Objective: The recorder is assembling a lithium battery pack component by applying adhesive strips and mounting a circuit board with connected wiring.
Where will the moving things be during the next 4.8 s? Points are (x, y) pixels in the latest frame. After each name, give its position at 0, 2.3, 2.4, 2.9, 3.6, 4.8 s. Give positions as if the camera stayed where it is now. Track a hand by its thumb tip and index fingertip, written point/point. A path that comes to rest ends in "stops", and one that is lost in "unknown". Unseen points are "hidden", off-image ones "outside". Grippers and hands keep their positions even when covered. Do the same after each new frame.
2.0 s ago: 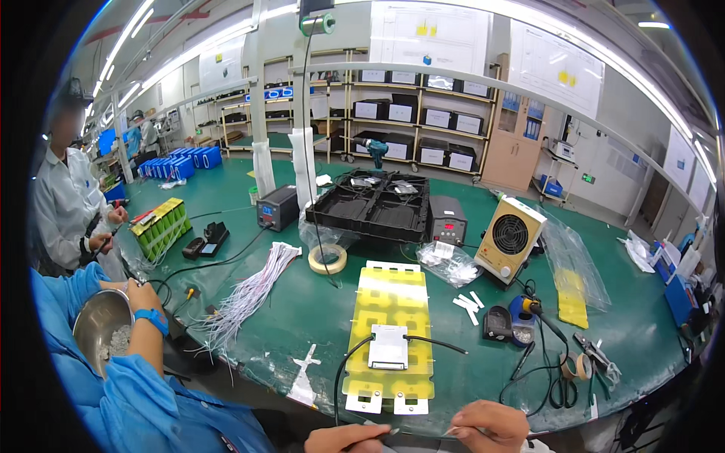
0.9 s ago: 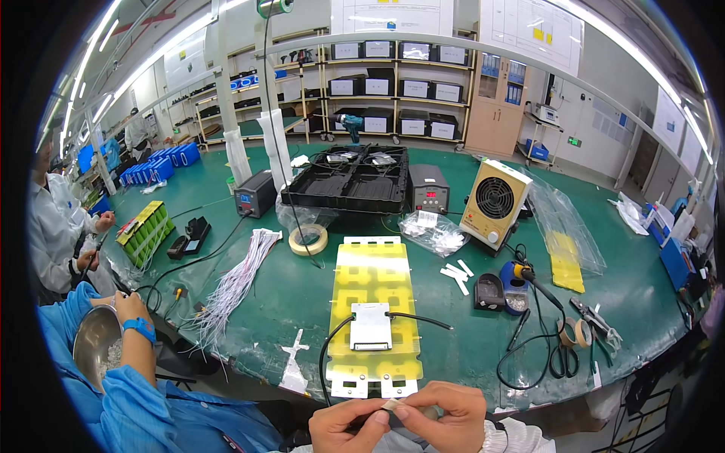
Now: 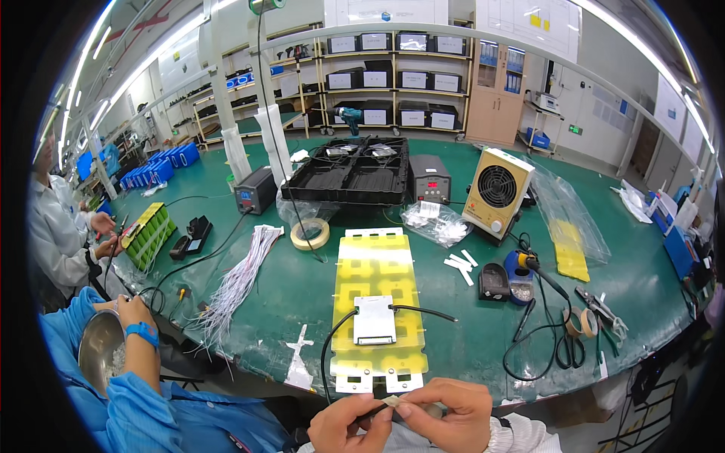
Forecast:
small piece of beige masking tape: (391, 401) (390, 407) (392, 418) (413, 443) (434, 448) (436, 443)
left hand: (383, 407)/(374, 396) (380, 408)/(375, 402) (385, 418)/(381, 412) (393, 449)/(397, 446) outside outside/(414, 451)
right hand: (403, 409)/(403, 400) (396, 410)/(399, 403) (397, 414)/(401, 406) (460, 446)/(475, 422) (437, 452)/outside outside/(429, 452)

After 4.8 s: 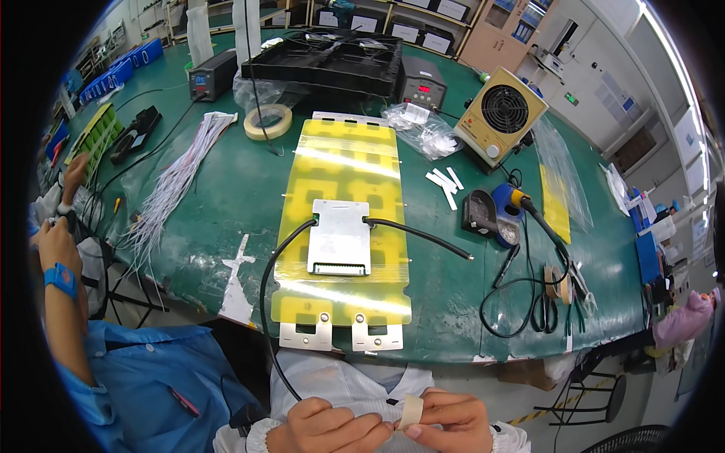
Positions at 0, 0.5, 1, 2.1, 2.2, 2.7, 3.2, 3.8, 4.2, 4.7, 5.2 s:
long black power cable: (265, 326) (263, 324) (258, 330) (265, 318) (266, 318) (263, 310) (268, 312) (261, 329) (256, 331) (263, 323) (259, 331)
small piece of beige masking tape: (410, 413) (411, 414) (400, 423) (387, 405) (385, 405) (378, 411) (352, 397) (394, 413) (405, 404) (404, 419) (387, 412)
left hand: (376, 434)/(384, 425) (376, 418)/(381, 417) (366, 420)/(380, 412) (367, 409)/(365, 406) (367, 409)/(366, 406) (368, 417)/(363, 412) (344, 400)/(340, 395) (375, 428)/(376, 425) (373, 427)/(386, 423) (381, 425)/(375, 424) (366, 406)/(367, 402)
right hand: (408, 430)/(401, 424) (410, 433)/(409, 419) (413, 391)/(396, 397) (388, 414)/(386, 411) (387, 414)/(386, 409) (385, 416)/(386, 404) (382, 411)/(385, 366) (477, 410)/(487, 386) (403, 422)/(400, 414) (404, 432)/(401, 424) (467, 412)/(436, 388)

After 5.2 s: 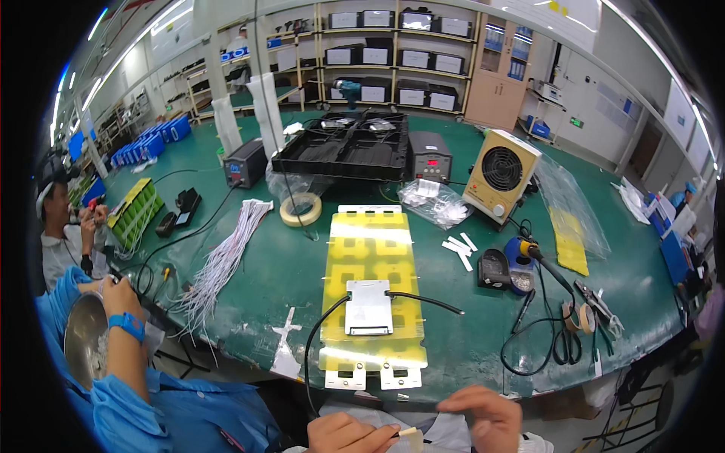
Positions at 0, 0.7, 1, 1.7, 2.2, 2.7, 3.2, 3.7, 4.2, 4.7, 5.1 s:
long black power cable: (306, 376) (315, 364) (313, 372) (313, 372) (305, 371) (317, 357) (304, 364) (305, 369) (294, 367) (314, 368) (318, 368)
small piece of beige masking tape: (409, 437) (407, 444) (414, 442) (405, 432) (398, 425) (395, 426) (391, 428) (388, 429) (397, 438) (361, 423) (332, 418)
left hand: (392, 434)/(391, 428) (394, 449)/(390, 448) outside/(399, 452) (405, 449)/(402, 443) (386, 429)/(384, 423) (386, 444)/(383, 444) (382, 441)/(378, 437) (281, 400)/(274, 393) (144, 290)/(144, 295) (353, 424)/(348, 418) (312, 422)/(338, 431)
right hand: (471, 430)/(450, 416) (412, 445)/(412, 439) (446, 427)/(457, 416) (426, 450)/(422, 446) (401, 443)/(406, 424) (405, 421)/(405, 407) (397, 452)/(393, 443) (417, 430)/(415, 425) (396, 447)/(398, 435) (406, 442)/(376, 402) (344, 436)/(332, 405)

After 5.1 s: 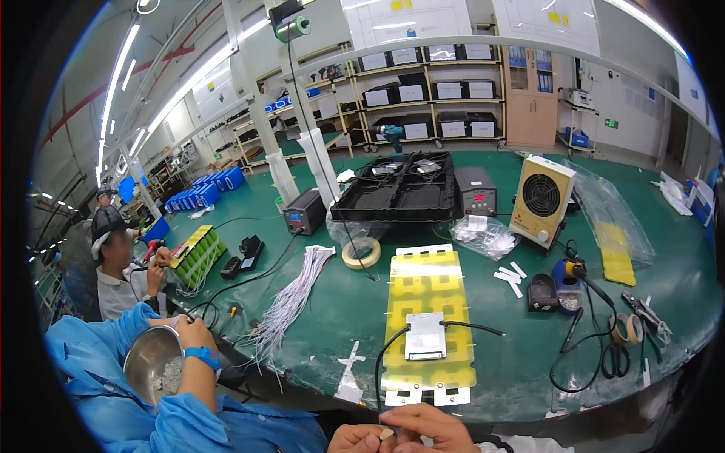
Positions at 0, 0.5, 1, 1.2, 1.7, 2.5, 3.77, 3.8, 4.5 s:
long black power cable: (377, 391) (371, 392) (378, 389) (368, 398) (363, 399) (379, 398) (369, 394) (369, 393) (371, 388)
small piece of beige masking tape: (386, 433) (404, 429) hidden hidden hidden hidden (480, 431) (480, 430) (467, 428)
left hand: (369, 436)/(391, 445) (391, 437)/(407, 431) (271, 386)/(280, 381) (178, 323)/(178, 323) (311, 392)/(312, 390) outside/(419, 451) (434, 448)/(429, 439) (439, 448)/(435, 438) (441, 439)/(435, 430)
right hand: (395, 447)/(387, 421) (425, 434)/(398, 420) outside/(451, 452) (458, 449)/(452, 449) (456, 452)/(452, 437) outside (463, 448)/(448, 438) (461, 447)/(447, 438) (452, 443)/(436, 429)

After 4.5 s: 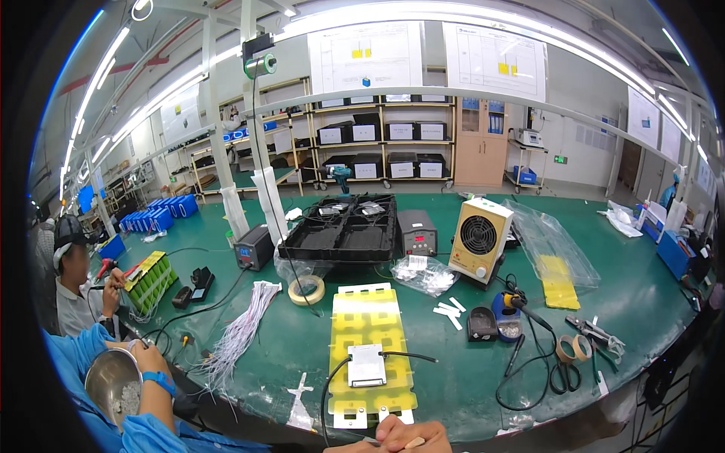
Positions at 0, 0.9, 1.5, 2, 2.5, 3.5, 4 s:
small piece of beige masking tape: (415, 443) (388, 443) (382, 440) (409, 441) (402, 439) (391, 436) (385, 436)
left hand: outside/(387, 449) outside/(369, 447) outside/(383, 451) outside outside (384, 451)/(380, 447) (377, 451)/(377, 439)
right hand: outside/(386, 445) outside/(379, 418) (412, 434)/(359, 426) outside outside (393, 448)/(375, 441) (378, 442)/(365, 439)

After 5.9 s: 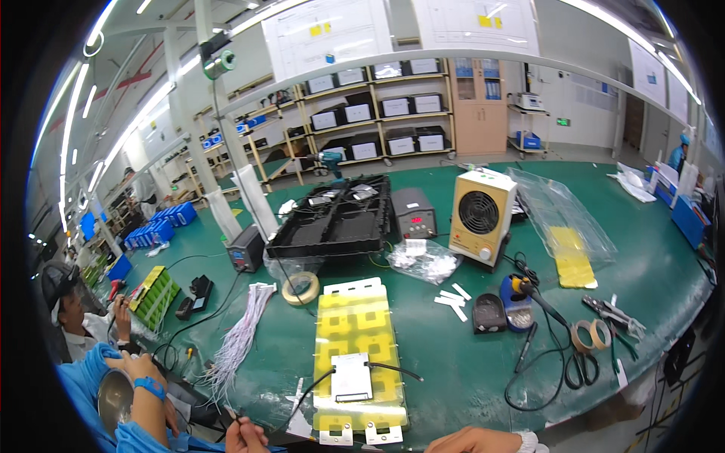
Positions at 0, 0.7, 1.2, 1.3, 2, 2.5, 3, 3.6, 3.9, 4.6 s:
long black power cable: hidden (308, 421) (277, 397) (304, 415) (301, 419) (292, 415) (304, 413) (291, 419) (295, 418) (309, 409)
small piece of beige masking tape: hidden (241, 413) hidden hidden hidden hidden hidden hidden (260, 401) hidden
right hand: outside (461, 414)/(451, 414) (459, 390)/(454, 394) (458, 385)/(452, 390) (449, 371)/(447, 380) (439, 389)/(438, 391) (437, 392)/(435, 393) (438, 391)/(437, 392) (435, 402)/(432, 400) (440, 425)/(440, 420)

